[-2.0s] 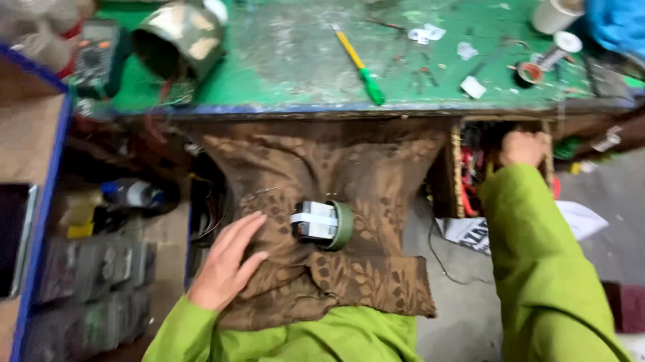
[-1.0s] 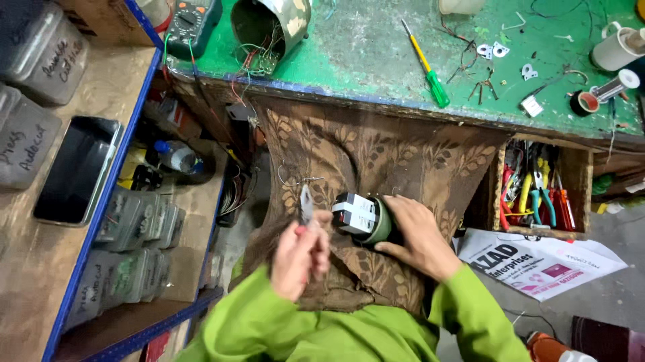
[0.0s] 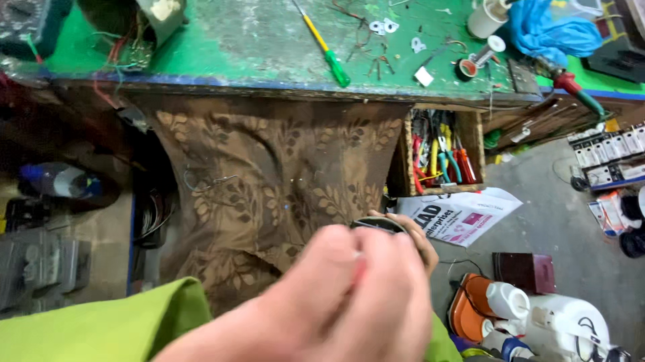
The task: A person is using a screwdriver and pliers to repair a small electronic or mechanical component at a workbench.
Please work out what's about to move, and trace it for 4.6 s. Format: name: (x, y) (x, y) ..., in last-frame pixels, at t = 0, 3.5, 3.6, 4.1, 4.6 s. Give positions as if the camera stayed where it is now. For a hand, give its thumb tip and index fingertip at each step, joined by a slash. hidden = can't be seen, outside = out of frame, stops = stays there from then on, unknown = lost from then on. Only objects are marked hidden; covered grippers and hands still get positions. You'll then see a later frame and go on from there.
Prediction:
red-handled pliers: (359, 269) (411, 267) (409, 272) (345, 246) (276, 188)
round green cap with strapped battery: (375, 231) (378, 253) (379, 254) (360, 239) (304, 195)
left hand: (377, 264)/(371, 242) (383, 303)/(408, 226) (390, 289)/(414, 226) (342, 229)/(340, 214) (271, 185)/(267, 179)
right hand: (378, 265)/(406, 244) (350, 274)/(349, 250) (338, 294)/(343, 258) (342, 276)/(376, 212) (313, 228)/(311, 166)

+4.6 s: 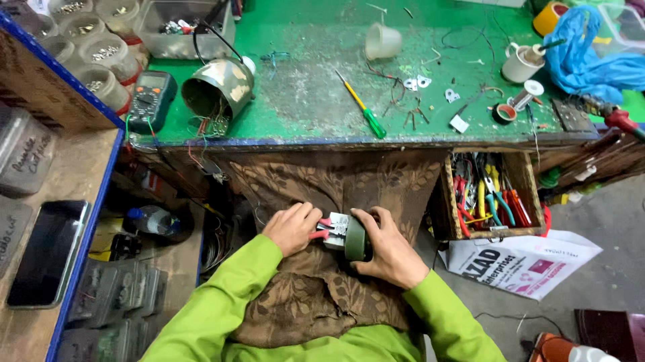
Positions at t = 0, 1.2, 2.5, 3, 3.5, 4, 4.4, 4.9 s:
red-handled pliers: (321, 228) (305, 225) stops
yellow screwdriver with green handle: (361, 104) (438, 214) (422, 244) (420, 237) stops
round green cap with strapped battery: (347, 235) (333, 231) (336, 233) stops
left hand: (317, 226)/(314, 221) (305, 225)/(303, 217) stops
right hand: (355, 267)/(353, 208) (453, 220)/(474, 209) (439, 249)/(450, 240) (437, 244)/(443, 235) (441, 244)/(449, 238) (439, 245)/(446, 240) (445, 238)/(450, 244) (444, 237)/(454, 239)

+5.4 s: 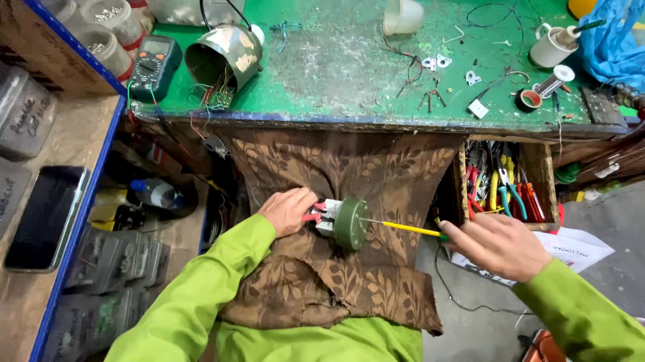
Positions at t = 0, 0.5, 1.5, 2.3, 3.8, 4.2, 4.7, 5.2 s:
red-handled pliers: (315, 212) (315, 212) (316, 212) (318, 213) (318, 211) (317, 211) (320, 211) (293, 203)
yellow screwdriver with green handle: (423, 231) (418, 232) (416, 235) (421, 227) (412, 225) (416, 225) (414, 232) (395, 209)
left hand: (306, 210)/(311, 202) (309, 210)/(311, 202) (313, 209)/(312, 202) (311, 213)/(313, 203) (312, 211)/(312, 202) (313, 213)/(313, 204) (318, 214)/(314, 204) (284, 211)/(292, 196)
right hand: (450, 241)/(444, 222) (440, 247)/(430, 229) (428, 237)/(429, 245) (448, 234)/(427, 221) (427, 228)/(414, 227) (431, 235)/(403, 227) (422, 238)/(404, 234) (369, 250)/(384, 195)

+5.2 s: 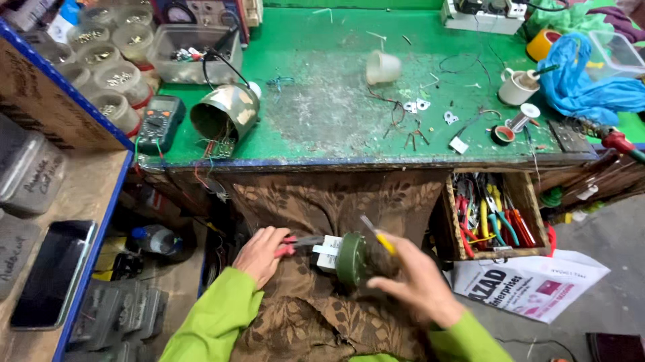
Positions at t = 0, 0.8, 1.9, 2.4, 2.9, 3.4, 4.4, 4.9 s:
red-handled pliers: (290, 244) (325, 237) (325, 242) (330, 251) (345, 258) (354, 256) (358, 266) (324, 262)
yellow screwdriver with green handle: (389, 246) (386, 274) (408, 268) (401, 266) (399, 269) (398, 267) (396, 269) (376, 256)
round green cap with strapped battery: (342, 257) (371, 272) (377, 265) (368, 269) (368, 269) (370, 268) (368, 271) (347, 264)
left hand: (282, 253)/(290, 238) (353, 282)/(328, 249) (353, 260)/(337, 253) (322, 265)/(317, 250) (339, 257)/(328, 251) (348, 255)/(343, 244) (357, 268)/(342, 256) (323, 263)/(307, 252)
right hand: (368, 288)/(377, 233) (395, 240)/(363, 266) (405, 285)/(396, 236) (376, 295)/(392, 241) (373, 297)/(387, 243) (374, 298)/(387, 243) (371, 301)/(385, 243) (349, 289)/(362, 236)

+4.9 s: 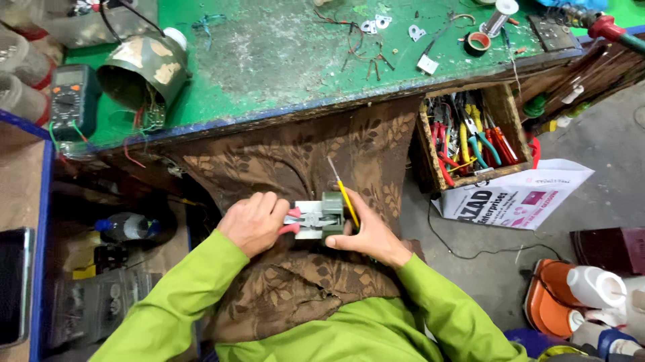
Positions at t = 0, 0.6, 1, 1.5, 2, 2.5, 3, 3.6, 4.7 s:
red-handled pliers: (296, 220) (288, 225) (286, 221) (281, 219) (282, 220) (282, 221) (284, 221) (287, 222) (289, 224)
yellow screwdriver with green handle: (350, 204) (382, 207) (401, 243) (406, 235) (392, 234) (390, 234) (397, 229) (397, 226) (394, 237)
left hand: (295, 222)/(277, 213) (290, 227)/(274, 221) (280, 223)/(272, 216) (274, 224)/(273, 213) (275, 223)/(276, 214) (276, 224)/(276, 215) (278, 225)/(276, 216) (283, 226)/(277, 215) (282, 229)/(278, 219)
right hand: (326, 243)/(334, 186) (369, 238)/(369, 217) (418, 269)/(416, 243) (434, 247)/(445, 240) (420, 245)/(425, 235) (418, 244)/(422, 235) (424, 237)/(426, 226) (431, 221)/(435, 230) (419, 244)/(410, 231)

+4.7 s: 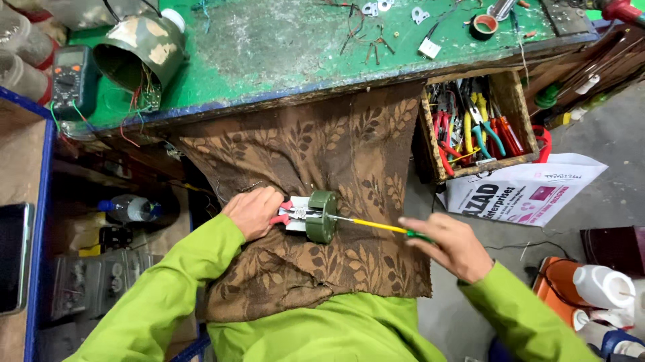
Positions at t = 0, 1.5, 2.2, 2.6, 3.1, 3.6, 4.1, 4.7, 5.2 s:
right hand: (414, 236)/(405, 222) (399, 228)/(387, 231) (395, 232)/(386, 230) (403, 231)/(379, 223) (398, 232)/(372, 223) (410, 243)/(373, 220) (401, 251)/(392, 230) stops

